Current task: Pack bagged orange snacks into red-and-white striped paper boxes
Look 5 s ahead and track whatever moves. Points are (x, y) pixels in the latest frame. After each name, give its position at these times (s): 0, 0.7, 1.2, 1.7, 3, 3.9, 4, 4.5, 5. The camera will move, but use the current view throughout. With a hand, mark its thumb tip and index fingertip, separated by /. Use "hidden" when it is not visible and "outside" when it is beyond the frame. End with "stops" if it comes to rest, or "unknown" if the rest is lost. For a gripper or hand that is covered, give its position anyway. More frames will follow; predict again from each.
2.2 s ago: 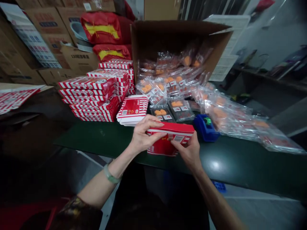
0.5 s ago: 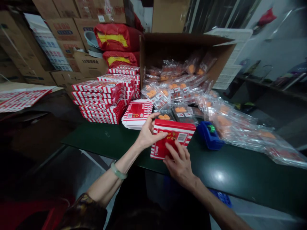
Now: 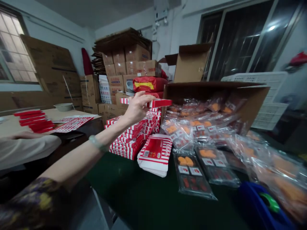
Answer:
closed red-and-white striped box: (146, 102) (141, 112) stops
red-and-white striped box with flaps: (155, 149) (155, 149) (157, 150) (185, 218) (201, 197) (184, 212) (182, 215) (181, 212) (182, 218)
left hand: (149, 106)/(154, 100) (166, 173)/(165, 157) (166, 178)/(164, 157) (183, 225)/(193, 191) (202, 190)/(194, 178) (174, 205)/(160, 166) (164, 193)/(160, 169) (164, 185)/(173, 181) (166, 179)/(171, 173)

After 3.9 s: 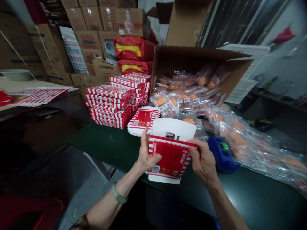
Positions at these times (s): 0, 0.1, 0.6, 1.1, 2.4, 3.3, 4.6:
left hand: (161, 153)/(149, 129) (154, 146)/(150, 130) (154, 139)/(161, 137) (155, 136)/(160, 132) (167, 142)/(163, 137) (162, 141)/(162, 137) (160, 138)/(164, 138)
right hand: (190, 147)/(186, 144) (190, 148)/(187, 144) (186, 152)/(189, 143) (193, 150)/(192, 137) (182, 151)/(183, 145) (179, 155)/(172, 140) (177, 146)/(170, 140)

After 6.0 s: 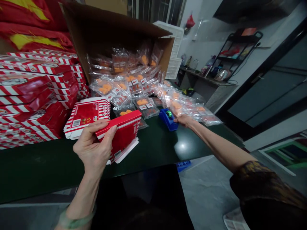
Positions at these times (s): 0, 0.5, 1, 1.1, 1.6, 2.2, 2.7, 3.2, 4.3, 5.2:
red-and-white striped box with flaps: (122, 134) (120, 134) (118, 134) (122, 133) (121, 138) (125, 145) (94, 142) (63, 194) (82, 162) (79, 170)
clear bag of orange snacks: (126, 111) (126, 111) (126, 111) (126, 111) (126, 111) (126, 111) (126, 111) (126, 111) (132, 121) (145, 151)
left hand: (115, 126)/(108, 124) (114, 126)/(108, 124) (114, 125)/(107, 123) (114, 126)/(107, 125) (121, 136)/(116, 134) (130, 142)/(129, 142) (38, 161)/(27, 167) (51, 184)/(31, 171) (68, 147)/(74, 145) (45, 166)/(65, 162)
right hand: (174, 114)/(175, 115) (176, 116)/(176, 118) (176, 125)/(176, 126) (174, 126)/(174, 127) (125, 131)/(130, 139) (132, 128)/(137, 145) (112, 142)/(122, 151) (78, 173)/(81, 164) (120, 124)/(125, 115) (144, 177)/(127, 159)

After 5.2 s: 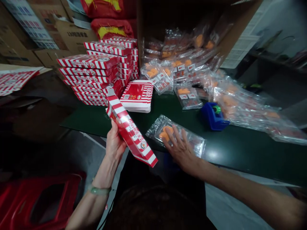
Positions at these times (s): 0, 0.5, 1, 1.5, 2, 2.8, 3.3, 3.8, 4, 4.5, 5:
red-and-white striped box with flaps: (130, 130) (134, 106) (160, 116) (158, 114) (166, 112) (166, 112) (165, 109) (168, 118) (165, 118) (170, 118) (180, 121)
clear bag of orange snacks: (177, 137) (194, 148) (241, 45) (186, 54) (184, 56) (176, 71) (166, 87) (165, 93) (163, 95) (167, 93) (215, 75)
left hand: (114, 119)/(123, 121) (112, 104)/(119, 107) (149, 113)/(144, 110) (139, 102)/(143, 110) (149, 98)/(149, 100) (149, 95)/(147, 103) (149, 94)/(152, 99) (151, 93)/(150, 104) (146, 96)/(147, 107) (151, 94)/(155, 100) (182, 83)/(178, 92)
right hand: (172, 159)/(161, 137) (187, 143)/(180, 139) unknown

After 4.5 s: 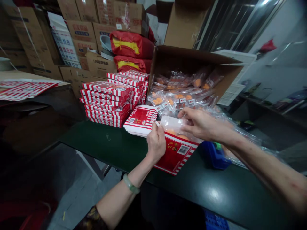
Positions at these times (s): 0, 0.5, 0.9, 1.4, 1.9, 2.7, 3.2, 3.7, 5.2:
red-and-white striped box with flaps: (175, 152) (183, 155) (183, 157) (178, 156) (174, 156) (165, 165) (159, 167) (167, 164) (171, 160)
clear bag of orange snacks: (174, 128) (217, 120) (211, 124) (209, 125) (204, 131) (197, 142) (186, 156) (180, 178) (177, 167)
left hand: (159, 126)/(162, 131) (187, 120)/(182, 126) (194, 125)/(183, 132) (185, 124)/(177, 128) (183, 124)/(175, 132) (187, 132)/(182, 128) (179, 140)/(173, 132) (172, 152)/(166, 142) (168, 167)/(165, 160)
right hand: (183, 127)/(180, 120) (240, 101)/(240, 89) (224, 121)/(232, 117) (225, 120)/(225, 112) unknown

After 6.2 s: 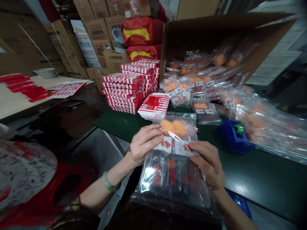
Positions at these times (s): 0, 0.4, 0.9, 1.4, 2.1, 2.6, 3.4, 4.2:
red-and-white striped box with flaps: (177, 136) (177, 136) (176, 136) (188, 134) (180, 132) stops
clear bag of orange snacks: (173, 160) (149, 122) (151, 141) (176, 139) (221, 168) (199, 165) (192, 161) (255, 173)
left hand: (162, 145)/(166, 139) (150, 131)/(149, 133) (151, 147)/(149, 147) (174, 145)/(171, 145) (198, 146)/(187, 144) (211, 145)/(208, 136) (198, 179)/(200, 150) (220, 171)/(228, 157)
right hand: (193, 158)/(190, 154) (187, 137)/(191, 133) (183, 145)/(184, 141) (211, 151)/(210, 155) (254, 185)/(260, 191) (240, 180)/(231, 162) (214, 173)/(215, 179) (251, 174)/(249, 169)

